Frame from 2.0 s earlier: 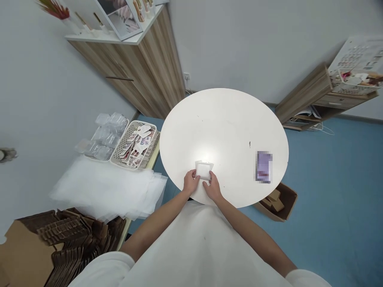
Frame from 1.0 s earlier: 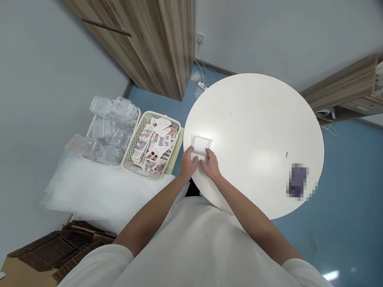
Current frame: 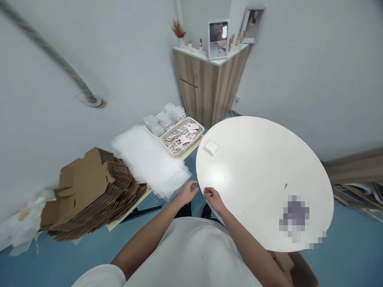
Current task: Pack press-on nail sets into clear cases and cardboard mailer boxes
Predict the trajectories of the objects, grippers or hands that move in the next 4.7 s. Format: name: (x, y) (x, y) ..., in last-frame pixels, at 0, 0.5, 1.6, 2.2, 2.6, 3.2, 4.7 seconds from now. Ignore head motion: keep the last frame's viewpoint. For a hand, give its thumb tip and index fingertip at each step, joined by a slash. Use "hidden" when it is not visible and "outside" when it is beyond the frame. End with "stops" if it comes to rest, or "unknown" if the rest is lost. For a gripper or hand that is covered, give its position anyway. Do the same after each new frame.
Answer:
brown cardboard mailer box: (81, 185) (81, 185) (97, 182) (102, 181) (120, 181) (181, 171) (235, 182)
left hand: (198, 188)/(198, 183) (126, 191)/(128, 183) (76, 205)/(86, 206) (77, 218)/(86, 213) (56, 218)/(47, 209) (141, 189)/(139, 174) (215, 198)/(221, 188)
right hand: (205, 194)/(204, 189) (154, 189)/(153, 184) (86, 215)/(94, 206) (104, 182)/(111, 171) (126, 179)/(132, 172) (204, 191)/(202, 184) (254, 206)/(261, 200)

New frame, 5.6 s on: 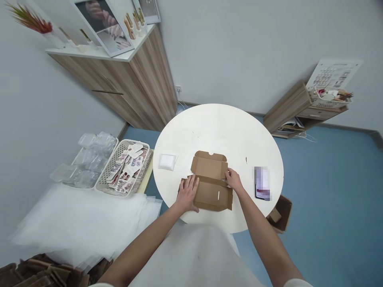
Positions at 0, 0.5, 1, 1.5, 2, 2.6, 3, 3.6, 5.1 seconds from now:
brown cardboard mailer box: (209, 183) (207, 192) (204, 193) (200, 195) (200, 197) (198, 196) (200, 195) (199, 197) (211, 193)
left hand: (199, 213)/(199, 180) (197, 216)/(200, 189) (192, 212)/(190, 188) (178, 202)/(179, 193) (176, 201)/(180, 194) (182, 203)/(183, 199) (182, 199)/(182, 192) (182, 202)/(184, 196) (206, 220)/(201, 188)
right hand: (227, 173)/(224, 174) (227, 191)/(227, 185) (208, 216)/(212, 191) (207, 219)/(209, 192) (206, 220)/(207, 196) (201, 217)/(204, 197) (200, 219)/(204, 196) (200, 227)/(203, 198) (223, 204)/(226, 195)

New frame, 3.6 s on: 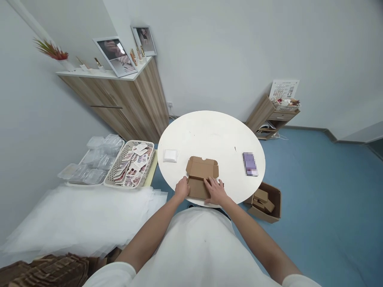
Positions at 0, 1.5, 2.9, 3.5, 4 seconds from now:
brown cardboard mailer box: (201, 179) (210, 174) (221, 158) stops
left hand: (186, 187)/(187, 182) (210, 196)/(202, 173) (216, 177)/(208, 166) (193, 174)/(188, 166) (167, 158)/(162, 154)
right hand: (205, 204)/(204, 180) (222, 181)/(223, 176) (231, 175)/(232, 167) (219, 171)/(223, 164) (175, 158)/(180, 154)

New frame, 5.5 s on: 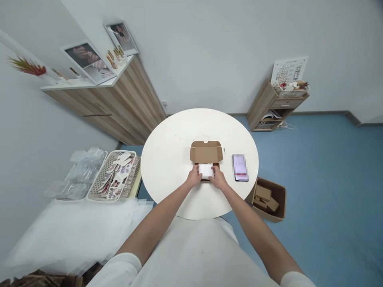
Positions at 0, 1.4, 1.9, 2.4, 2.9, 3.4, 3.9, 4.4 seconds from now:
white foam-wrapped nail case: (206, 170) (198, 180) (198, 180) (198, 180) hidden hidden hidden hidden
brown cardboard mailer box: (206, 162) (206, 162) (199, 169) (198, 175) (197, 181) (197, 182) (197, 181) (197, 174)
right hand: (210, 177)/(211, 169) (218, 171)/(218, 169) (218, 153)/(212, 163) (221, 163)/(210, 167) (210, 188)/(209, 182) (211, 193)/(211, 184) (211, 192)/(212, 178) (210, 167)/(213, 176)

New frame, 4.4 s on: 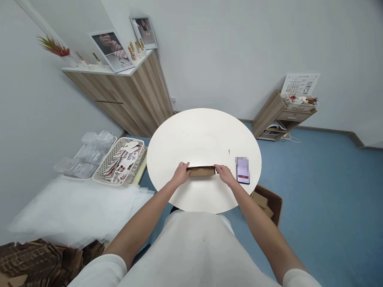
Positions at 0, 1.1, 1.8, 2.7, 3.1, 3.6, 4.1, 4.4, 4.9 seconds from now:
brown cardboard mailer box: (202, 171) (199, 177) (198, 183) (204, 190) (247, 209) (269, 210) (261, 203) stops
left hand: (190, 171)/(191, 165) (188, 172)/(187, 168) (180, 189)/(179, 178) (206, 189)/(200, 179) (270, 210)/(263, 193) (297, 212)/(290, 200) (268, 201)/(262, 193) (227, 196)/(223, 188) (140, 216)/(141, 208)
right hand: (216, 165)/(217, 174) (212, 172)/(211, 172) (200, 191)/(206, 182) (220, 195)/(223, 187) (290, 222)/(294, 218) (322, 231)/(333, 233) (283, 206)/(283, 199) (240, 196)/(236, 192) (159, 197)/(160, 195)

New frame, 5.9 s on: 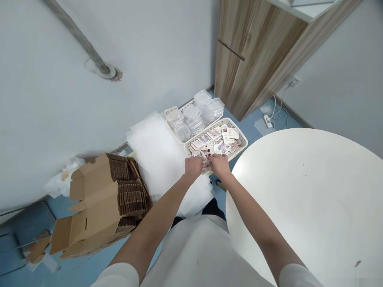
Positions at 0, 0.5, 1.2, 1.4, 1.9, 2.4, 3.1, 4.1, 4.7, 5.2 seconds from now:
press-on nail set card: (206, 160) (202, 158) (224, 217) (246, 247) outside (297, 281) (252, 215) (245, 192) (245, 187) (247, 177)
left hand: (202, 163)/(204, 164) (198, 158)/(201, 160) (224, 204)/(226, 201) (248, 235)/(247, 229) (284, 274)/(281, 262) (293, 283)/(283, 277) (249, 211)/(247, 207) (236, 206)/(239, 192) (236, 202)/(240, 189) (238, 192)/(241, 179)
right hand: (211, 162)/(208, 161) (208, 156)/(206, 157) (241, 221)/(241, 215) (269, 265)/(265, 252) outside outside (263, 222)/(261, 217) (238, 208)/(240, 197) (238, 204)/(241, 195) (239, 193)/(243, 185)

